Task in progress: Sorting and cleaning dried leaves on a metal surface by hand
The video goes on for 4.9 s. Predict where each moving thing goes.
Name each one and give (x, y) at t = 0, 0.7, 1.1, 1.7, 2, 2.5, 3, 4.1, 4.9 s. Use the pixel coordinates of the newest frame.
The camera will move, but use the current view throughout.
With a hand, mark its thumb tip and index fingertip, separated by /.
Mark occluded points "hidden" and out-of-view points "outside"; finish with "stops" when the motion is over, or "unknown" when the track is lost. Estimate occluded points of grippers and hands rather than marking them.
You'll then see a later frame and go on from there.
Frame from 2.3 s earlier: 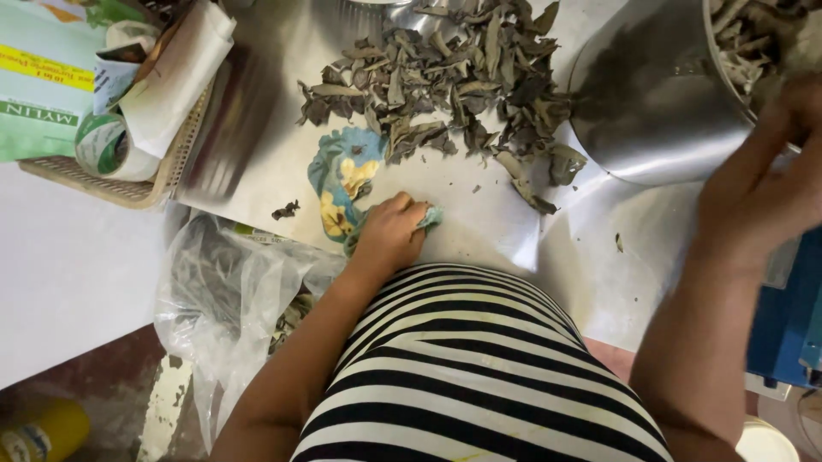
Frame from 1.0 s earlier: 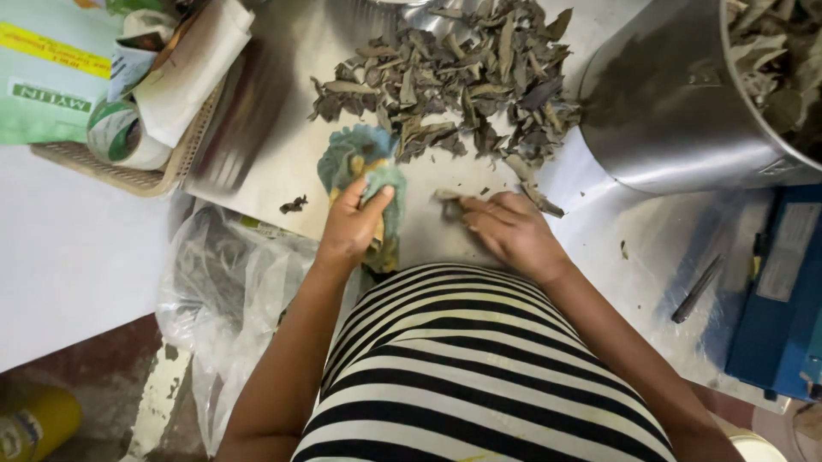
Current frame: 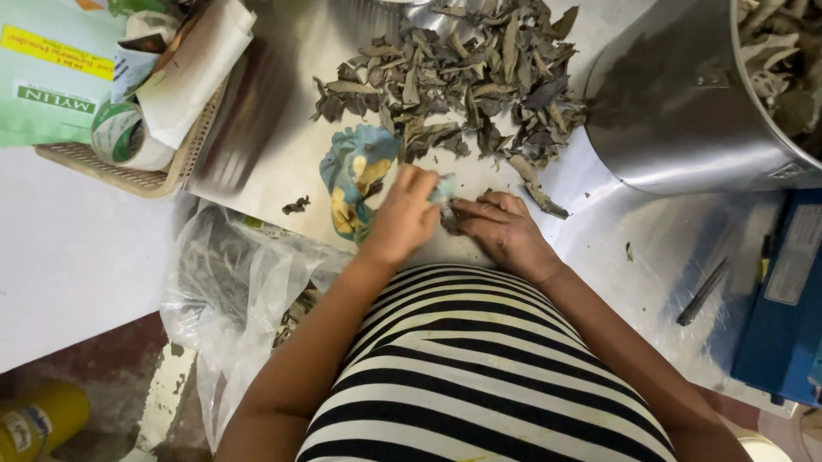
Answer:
broad gray-green dried leaf: (451, 217) (454, 212) (452, 213) (447, 202) (447, 205) (453, 207) (451, 200) (464, 191) (475, 203)
left hand: (439, 208)/(443, 186) (430, 217)/(434, 213) (434, 204)/(438, 195) (440, 218)/(440, 217) (432, 225)/(439, 225) (441, 218)/(448, 220) (451, 233)/(452, 233) (400, 182)/(398, 163) (430, 186)/(440, 162)
right hand: (465, 228)/(461, 229) (461, 225)/(461, 227) (463, 231)/(459, 227) (464, 235)/(454, 219) (463, 238)/(454, 226) (463, 233)/(472, 210) (465, 240)/(469, 201) (482, 192)/(469, 184) (478, 209)/(468, 183)

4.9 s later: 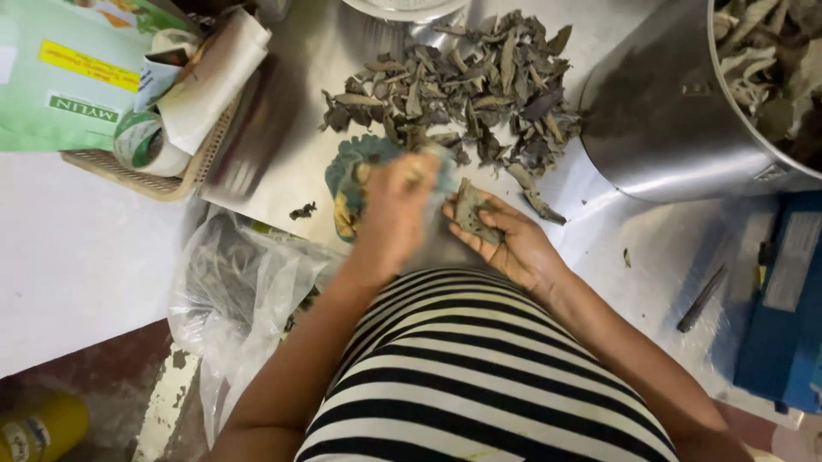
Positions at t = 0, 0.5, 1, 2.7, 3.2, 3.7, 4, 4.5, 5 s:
blue and yellow floral cloth: (360, 180) (359, 182) (361, 190) (369, 190) (369, 192) (367, 193) (367, 191) (371, 197) (373, 199)
dark curled dried leaf: hidden hidden hidden hidden hidden hidden (521, 66) (466, 191) (472, 220)
left hand: (432, 197)/(441, 174) (435, 201)/(455, 173) (463, 231)/(474, 231) (404, 225)/(414, 210) (410, 226)/(415, 211) (407, 227)/(414, 213) (409, 226)/(412, 212) (434, 195)/(419, 190) (467, 215)/(445, 209)

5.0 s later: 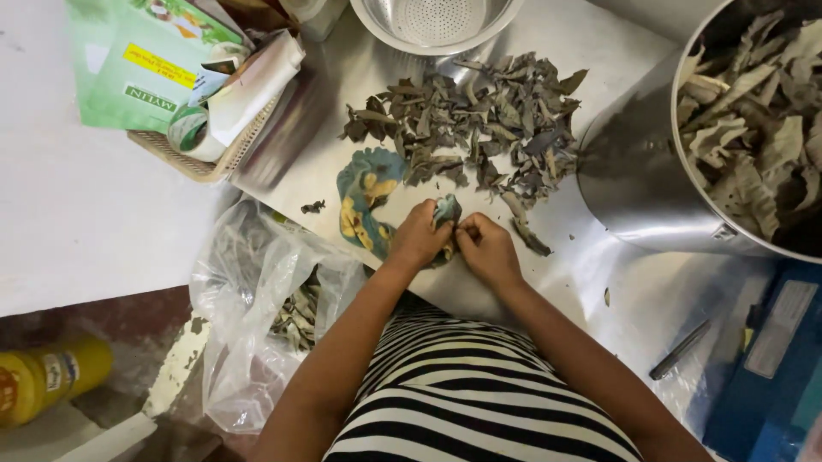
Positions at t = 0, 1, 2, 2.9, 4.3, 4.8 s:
blue and yellow floral cloth: (372, 200) (374, 212) (365, 216) (367, 215) (368, 216) (367, 206)
dark curled dried leaf: (456, 231) (461, 235) (458, 245) (465, 252) stops
left hand: (454, 226)/(437, 218) (444, 231)/(435, 220) (450, 266)/(449, 262) (452, 264)/(461, 261) (456, 267)/(464, 264) (430, 245)/(438, 234)
right hand: (459, 235)/(460, 231) (462, 259)/(456, 233) (467, 248)/(481, 248) (469, 262)/(480, 259) (478, 252)/(470, 246) (477, 264)/(465, 253)

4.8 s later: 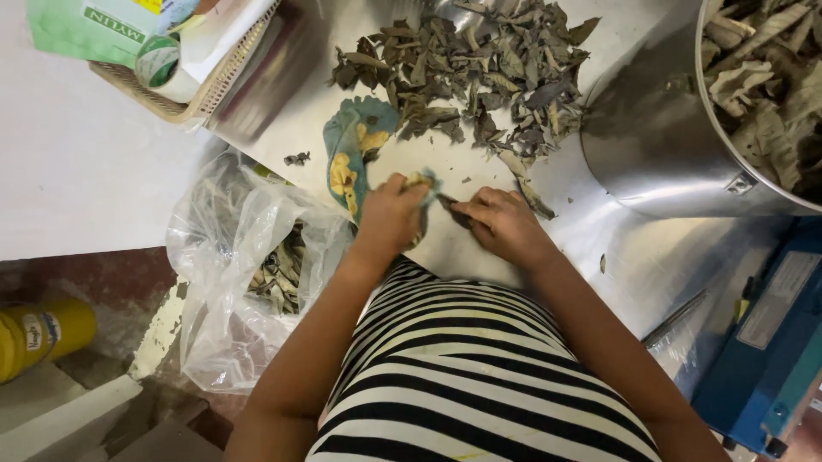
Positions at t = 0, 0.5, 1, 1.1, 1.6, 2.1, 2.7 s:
dark curled dried leaf: (456, 210) (462, 206) (466, 213) (466, 213) (462, 206) (468, 220) (474, 225)
left hand: (421, 202)/(430, 191) (444, 223)/(453, 222) (458, 247)/(467, 249) (448, 243)/(460, 236) (431, 214)/(429, 196) (445, 207)/(447, 204) (459, 215)/(461, 212)
right hand: (469, 222)/(457, 210) (475, 229)/(459, 202) (469, 253)/(458, 202) (467, 255)/(457, 202) (471, 217)/(463, 196) stops

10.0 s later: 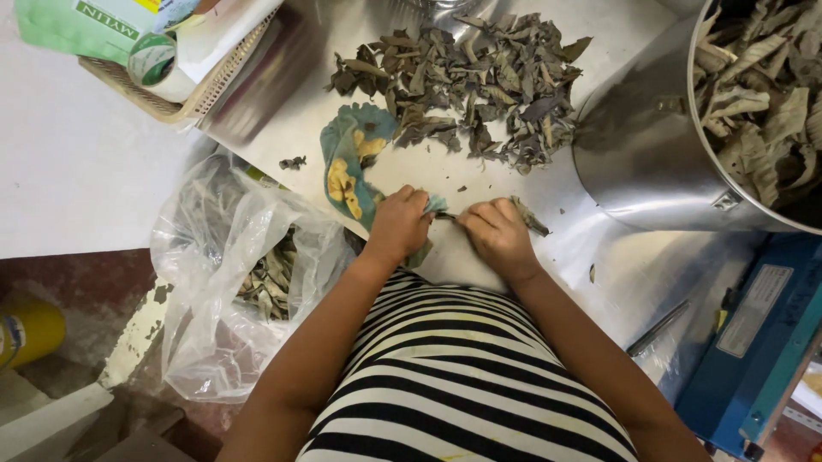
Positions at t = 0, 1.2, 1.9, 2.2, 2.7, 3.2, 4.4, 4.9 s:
small gray dried leaf: (446, 217) (448, 205) (447, 201) (446, 203) (446, 204) (453, 201) (447, 221) (446, 211)
left hand: (433, 219)/(424, 204) (439, 223)/(439, 215) (424, 230)/(436, 205) (430, 224)/(435, 214) (429, 229)/(440, 219) (432, 229)/(438, 208) (422, 249)/(431, 252) (393, 209)/(396, 192)
right hand: (459, 217)/(461, 221) (452, 241)/(449, 230) (464, 242)/(451, 226) (465, 242)/(450, 227) (466, 242)/(456, 228) (468, 242)/(455, 225) (463, 211)/(446, 211) (453, 218)/(454, 222)

